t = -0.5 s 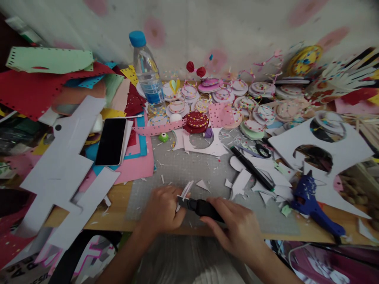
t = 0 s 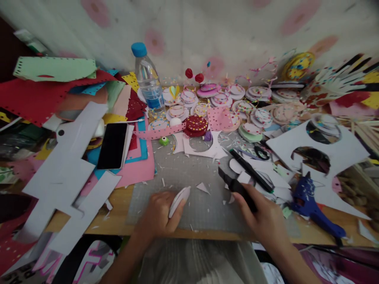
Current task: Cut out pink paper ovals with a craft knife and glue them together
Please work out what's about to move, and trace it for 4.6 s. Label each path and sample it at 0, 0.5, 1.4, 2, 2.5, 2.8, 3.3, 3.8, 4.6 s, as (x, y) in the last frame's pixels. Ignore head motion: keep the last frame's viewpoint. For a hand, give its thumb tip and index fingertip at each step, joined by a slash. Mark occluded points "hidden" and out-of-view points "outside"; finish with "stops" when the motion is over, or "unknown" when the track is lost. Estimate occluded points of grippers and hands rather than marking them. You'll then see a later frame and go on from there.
black craft knife: (237, 189) (205, 208) (224, 197) (224, 204) (218, 193) (223, 195) (215, 206) (226, 206) (221, 204)
larger pale pink paper oval: (179, 201) (179, 201) (177, 211) (186, 225) (184, 206) (190, 206) (184, 206) (187, 203) (190, 199)
smaller pale pink paper oval: hidden hidden hidden hidden hidden hidden (187, 211) (181, 193) (187, 207)
left hand: (182, 199)/(180, 210) (183, 204)/(180, 218) (172, 202)/(172, 199) (185, 209)/(186, 224) (182, 198)/(182, 193) (182, 202)/(183, 199) (193, 203)/(201, 188) (175, 174)/(189, 184) (202, 198)/(186, 175)
right hand: (228, 197)/(229, 190) (207, 217)/(206, 207) (213, 199)/(210, 205) (208, 211)/(212, 225) (206, 193)/(207, 202) (206, 198)/(207, 197) (201, 203)/(200, 203) (207, 210)/(212, 199) (203, 208)/(203, 201)

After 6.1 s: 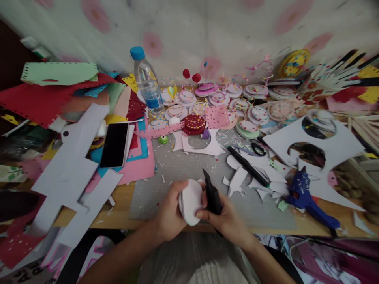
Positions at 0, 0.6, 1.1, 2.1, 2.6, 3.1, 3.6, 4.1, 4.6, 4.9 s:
black craft knife: (213, 198) (214, 206) (215, 216) (205, 208) (220, 188) (201, 212) (205, 214) (230, 187) (217, 196) (221, 195)
larger pale pink paper oval: (192, 202) (189, 205) (182, 199) (178, 198) (178, 210) (176, 204) (182, 205) (174, 215) (181, 203) (185, 201)
smaller pale pink paper oval: hidden (191, 206) (185, 199) (181, 198) (181, 210) (178, 204) (184, 205) (177, 215) (181, 210) (184, 208)
right hand: (194, 211)/(205, 206) (200, 213)/(200, 198) (209, 227)/(216, 220) (198, 215)/(209, 215) (209, 192)/(213, 196) (196, 223)/(209, 223) (199, 224)/(212, 223) (220, 192)/(224, 194) (197, 198)/(198, 197) (206, 192)/(206, 199)

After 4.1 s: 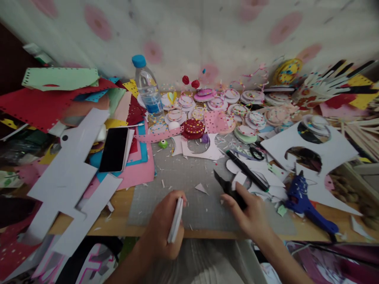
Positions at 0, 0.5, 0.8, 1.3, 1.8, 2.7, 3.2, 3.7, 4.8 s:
black craft knife: (231, 192) (218, 200) (222, 200) (223, 204) (221, 200) (203, 210) (215, 197) (235, 177) (217, 194)
larger pale pink paper oval: (175, 220) (182, 208) (186, 206) (187, 207) (188, 204) (177, 202) (169, 193) (210, 175) (178, 190)
smaller pale pink paper oval: (178, 220) (182, 215) (184, 213) (189, 208) (188, 202) (176, 206) (170, 191) (168, 173) (171, 158)
left hand: (182, 217)/(187, 205) (190, 208)/(194, 190) (191, 199)/(191, 194) (194, 199)/(193, 195) (189, 193)/(191, 193) (180, 195)/(178, 208) (173, 186)/(170, 184) (167, 162)/(165, 174) (177, 189)/(174, 195)
right hand: (220, 196)/(225, 198) (198, 203)/(199, 202) (207, 197)/(207, 204) (207, 206)/(209, 215) (212, 208)/(211, 213) (195, 219)/(204, 218) (202, 196)/(201, 199) (224, 171)/(225, 179) (216, 196)/(212, 197)

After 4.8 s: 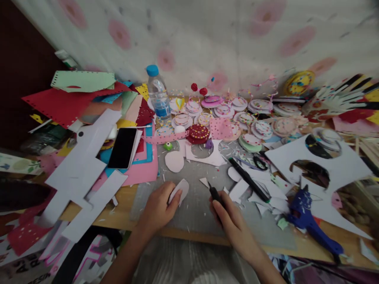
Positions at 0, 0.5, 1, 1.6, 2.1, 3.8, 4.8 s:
black craft knife: (216, 200) (197, 215) (195, 211) (199, 205) (197, 204) (224, 205) (224, 202)
larger pale pink paper oval: (179, 192) (180, 201) (181, 201) (181, 200) (181, 199) (195, 215) (188, 189)
left hand: (178, 191)/(174, 197) (180, 202)/(180, 207) stops
right hand: (215, 202)/(211, 203) (198, 223)/(198, 218) (198, 220)/(197, 211) (201, 214)/(203, 203) (200, 213)/(201, 206) (214, 211)/(214, 203) (214, 197)/(215, 197)

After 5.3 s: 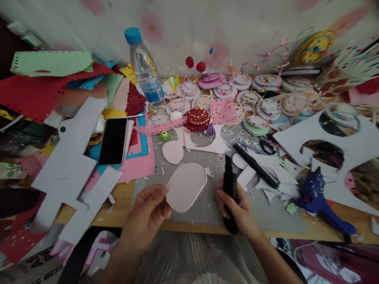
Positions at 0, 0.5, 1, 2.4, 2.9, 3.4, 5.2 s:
black craft knife: (230, 192) (232, 207) (229, 209) (229, 203) (230, 202) (230, 200) (245, 198)
larger pale pink paper oval: (185, 187) (208, 220) (208, 213) (213, 231) (215, 235) (215, 233) (221, 208)
left hand: (170, 187)/(168, 196) (199, 220)/(196, 237) (204, 214)/(203, 232) (193, 206)/(187, 228) (194, 209)/(187, 234) (196, 211)/(186, 230) (138, 220)/(127, 231)
right hand: (220, 189)/(221, 187) (225, 219)/(216, 209) (220, 218)/(213, 211) (213, 205)/(208, 197) (213, 210)/(210, 202) (213, 206)/(209, 199) (232, 197)/(231, 191)

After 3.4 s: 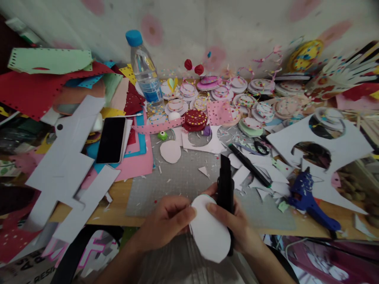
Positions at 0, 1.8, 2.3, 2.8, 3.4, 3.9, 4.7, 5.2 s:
black craft knife: (225, 197) (238, 194) (229, 197) (212, 201) (197, 205) (200, 207) (223, 188) (220, 187)
larger pale pink paper oval: (210, 228) (216, 204) (210, 200) (176, 191) (176, 196) (176, 197) (170, 191) (165, 156)
left hand: (192, 206)/(182, 226) (135, 217)/(124, 228) (161, 229)/(163, 193) (176, 196)/(185, 180) (174, 201)/(180, 183) (174, 203)/(181, 184) (166, 183)/(167, 177) (167, 154)/(161, 149)
right hand: (208, 203)/(205, 197) (226, 194)/(226, 189) (219, 193)/(219, 185) unknown

